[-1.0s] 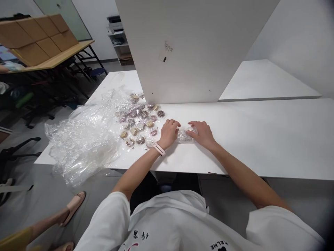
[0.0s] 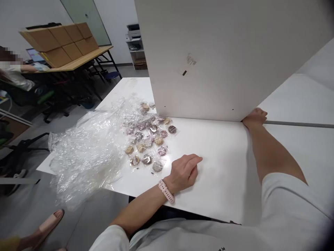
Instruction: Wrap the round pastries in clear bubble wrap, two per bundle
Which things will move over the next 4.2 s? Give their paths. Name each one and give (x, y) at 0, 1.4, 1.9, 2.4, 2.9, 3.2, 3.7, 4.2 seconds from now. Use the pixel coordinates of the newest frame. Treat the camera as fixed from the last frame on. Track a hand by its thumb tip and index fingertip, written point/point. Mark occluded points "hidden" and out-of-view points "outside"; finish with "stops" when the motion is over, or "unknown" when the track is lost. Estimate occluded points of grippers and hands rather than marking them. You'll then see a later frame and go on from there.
clear bubble wrap sheet: hidden (213, 92) (236, 213) (213, 187) (211, 191) (211, 191) (211, 191) (204, 187)
brown round pastry: (147, 160) (147, 160) (147, 160) (147, 160) (144, 159) (141, 159) (161, 171) (182, 183)
greyish round pastry: (157, 166) (157, 166) (157, 166) (157, 166) (167, 168) (176, 170) (212, 176) (202, 177)

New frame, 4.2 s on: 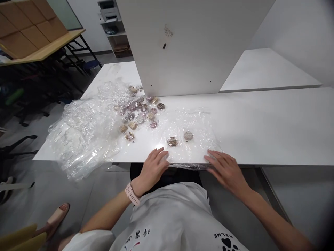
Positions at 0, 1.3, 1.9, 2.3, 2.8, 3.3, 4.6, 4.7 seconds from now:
clear bubble wrap sheet: (188, 137) (189, 132) (184, 136) (183, 139) (186, 137) (188, 143) (225, 88) (227, 85)
brown round pastry: (172, 142) (176, 139) (174, 140) (175, 139) (176, 132) hidden hidden hidden
left hand: (168, 166)/(170, 164) (175, 142)/(177, 139) (166, 144)/(173, 141) (168, 138)/(166, 132) (169, 131)/(172, 123) (184, 137)/(185, 130) (169, 127)/(173, 124) (156, 121)/(160, 118)
right hand: (210, 169)/(204, 159) (194, 143)/(188, 138) (192, 148)/(188, 139) (195, 133)/(197, 133) (196, 145)/(194, 137) (207, 137)/(192, 141) unknown

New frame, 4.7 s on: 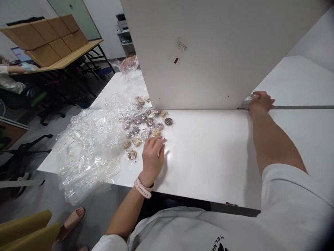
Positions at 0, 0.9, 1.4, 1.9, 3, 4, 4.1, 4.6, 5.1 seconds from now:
clear bubble wrap sheet: hidden (30, 134) (219, 169) (219, 171) (204, 165) (204, 165) (204, 165) (207, 170) (202, 157)
golden round pastry: (156, 132) (156, 132) (156, 132) hidden (156, 134) (208, 166) (210, 168) (208, 173) (208, 173)
left hand: (161, 144)/(166, 141) outside/(1, 157) (189, 180)/(180, 184) (150, 144)/(151, 144) (139, 146)/(143, 140) (193, 167)/(205, 158) (202, 179)/(209, 163) (178, 197)/(180, 196) (178, 152)/(179, 153)
right hand: (260, 85)/(247, 89) (155, 142)/(152, 133) (246, 151)/(242, 118) (267, 152)/(260, 136) (158, 133)/(156, 131) (209, 171)/(206, 158) (210, 177)/(207, 162) (233, 211)/(223, 206) (227, 161)/(228, 157)

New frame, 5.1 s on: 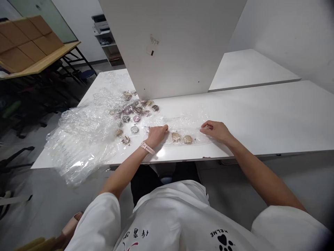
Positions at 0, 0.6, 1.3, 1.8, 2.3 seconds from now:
clear bubble wrap sheet: (184, 130) (184, 138) (179, 136) (179, 138) (176, 133)
golden round pastry: (188, 139) (185, 139) (182, 139) (181, 140) (177, 133)
left hand: (165, 129)/(166, 131) (177, 146)/(178, 140) (161, 142)/(167, 139) (163, 140)/(163, 143) (161, 138)/(167, 130)
right hand: (202, 129)/(203, 128) (194, 145)/(189, 144) (198, 143)/(194, 141) (196, 143)/(196, 143) (186, 133)/(182, 127)

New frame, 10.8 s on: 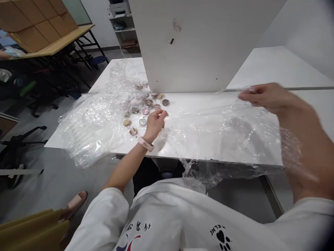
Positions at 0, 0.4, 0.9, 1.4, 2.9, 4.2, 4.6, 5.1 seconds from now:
clear bubble wrap sheet: (224, 136) (205, 141) (205, 141) (205, 141) (207, 143) (197, 128) (200, 128) (200, 127)
silvery round pastry: (143, 122) (143, 122) (141, 123) hidden (177, 133) (177, 133) (174, 132) (171, 130)
pink round pastry: hidden hidden (153, 123) hidden (190, 137) (190, 137) (190, 137) (180, 128)
left hand: (166, 111)/(167, 117) (162, 114)/(163, 116) (142, 130)/(142, 123) (144, 125)/(145, 118) (169, 158)/(169, 158) (173, 127)/(170, 125) (172, 138)/(176, 127) (162, 131)/(170, 126)
right hand: (234, 99)/(238, 96) (186, 136)/(181, 125) (159, 123)/(161, 119) (147, 115)/(145, 112) (227, 172)/(225, 174) (198, 127)/(199, 129) (195, 141)/(190, 136) (191, 139)/(185, 131)

